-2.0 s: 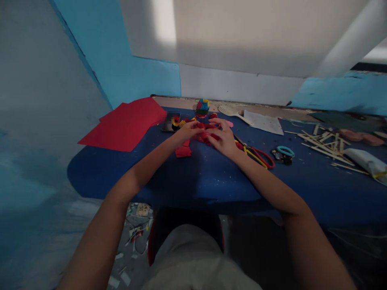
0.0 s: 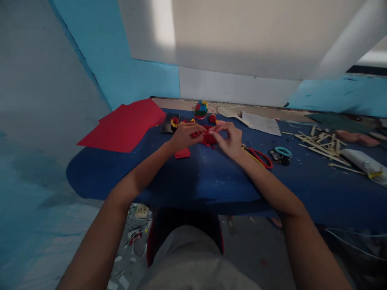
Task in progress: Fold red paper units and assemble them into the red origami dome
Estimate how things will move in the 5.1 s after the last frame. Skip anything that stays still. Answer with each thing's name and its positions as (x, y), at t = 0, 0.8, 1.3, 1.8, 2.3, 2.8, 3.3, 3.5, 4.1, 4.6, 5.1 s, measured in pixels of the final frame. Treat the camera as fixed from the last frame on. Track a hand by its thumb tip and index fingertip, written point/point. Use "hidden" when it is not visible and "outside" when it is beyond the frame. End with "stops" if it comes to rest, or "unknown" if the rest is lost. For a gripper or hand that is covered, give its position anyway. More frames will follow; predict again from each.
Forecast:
left hand: (205, 133)/(206, 135) (203, 131)/(202, 134) (206, 127)/(203, 131) (210, 129)/(210, 133) (206, 126)/(209, 132) (208, 126)/(209, 131) (205, 138)/(204, 143) (205, 127)/(207, 130) (213, 128)/(211, 132) (211, 127)/(213, 130) (212, 126)/(212, 129)
right hand: (211, 133)/(215, 132) (208, 134)/(204, 131) (208, 131)/(208, 126) (214, 128)/(212, 127) (216, 132)/(209, 130) (214, 134)/(207, 132) (212, 138)/(207, 132) (211, 135)/(209, 128) (213, 126)/(212, 129) (213, 124)/(212, 126) (215, 123)/(213, 128)

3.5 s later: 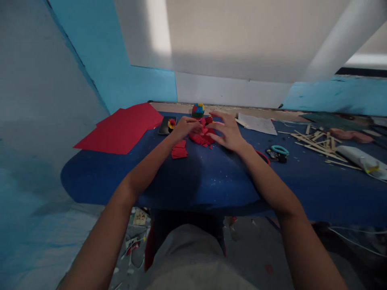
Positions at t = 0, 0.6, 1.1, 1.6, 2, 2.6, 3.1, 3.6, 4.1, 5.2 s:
right hand: (207, 133)/(205, 127) (209, 125)/(208, 128) (208, 123)/(208, 125) (210, 121)/(209, 127) (208, 127)/(208, 128) (209, 131)/(208, 128) (212, 125)/(211, 122) (208, 129)/(208, 129) (206, 132)/(206, 131) (206, 132)/(206, 131)

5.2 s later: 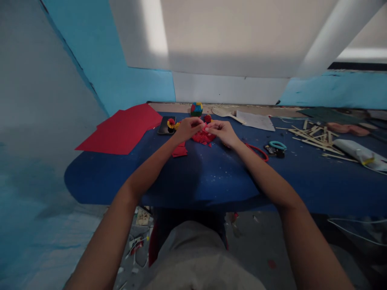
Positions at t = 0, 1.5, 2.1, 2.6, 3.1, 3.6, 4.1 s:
right hand: (204, 130)/(205, 130) (207, 127)/(207, 128) (207, 130)/(207, 131) (207, 128)/(206, 130) (202, 131)/(199, 123) (205, 126)/(206, 123) (209, 118)/(208, 121)

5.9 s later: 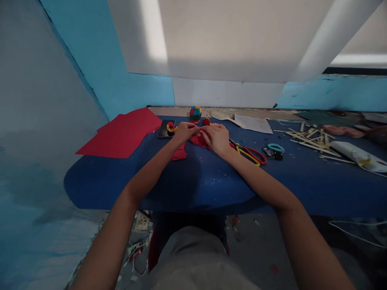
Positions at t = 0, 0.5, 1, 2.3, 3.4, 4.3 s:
small red paper unit: (200, 130) (201, 129) (205, 127) (208, 137) hidden hidden
small red paper unit: hidden hidden hidden (180, 141) (201, 129) (205, 127)
left hand: (198, 129)/(200, 132) (199, 128)/(201, 132) (204, 131)/(204, 128) (183, 145)/(180, 141) (199, 131)/(198, 131) (203, 127)/(203, 127)
right hand: (201, 132)/(200, 131) (202, 132)/(202, 128) (206, 127)/(204, 128) (210, 140)/(205, 137) (205, 131)/(203, 132) (206, 127)/(206, 127)

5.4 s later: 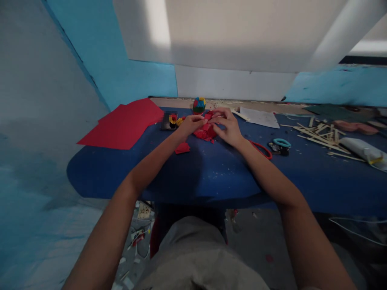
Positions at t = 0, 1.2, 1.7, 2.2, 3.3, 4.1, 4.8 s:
small red paper unit: (207, 120) (208, 122) (211, 117) (208, 120) (207, 123) (206, 121) (206, 132)
left hand: (207, 120)/(206, 125) (206, 123)/(206, 125) (209, 120)/(210, 119) (204, 118)/(201, 123) (204, 122)/(204, 129) (203, 119)/(205, 126) (203, 135)/(202, 140)
right hand: (211, 124)/(208, 124) (208, 126)/(207, 124) (213, 119)/(212, 118) (210, 122)/(210, 118) (211, 123)/(207, 122) (213, 125)/(205, 126) (208, 132)/(206, 129)

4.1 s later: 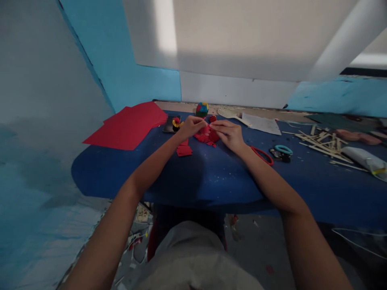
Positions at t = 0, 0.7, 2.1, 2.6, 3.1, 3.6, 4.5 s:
small red paper unit: (209, 126) (208, 136) (212, 125) (212, 124) (212, 129) (213, 126) (211, 130)
left hand: (206, 123)/(208, 130) (205, 139)/(205, 144) (209, 127)/(210, 133) (209, 127)/(206, 132) (213, 131)/(211, 135) (210, 130)/(210, 131) (209, 131)/(208, 136)
right hand: (215, 130)/(207, 130) (211, 136)/(208, 133) (213, 124)/(214, 126) (218, 121)/(211, 120) (214, 130)/(212, 130) (216, 123)/(213, 123) (214, 130)/(209, 132)

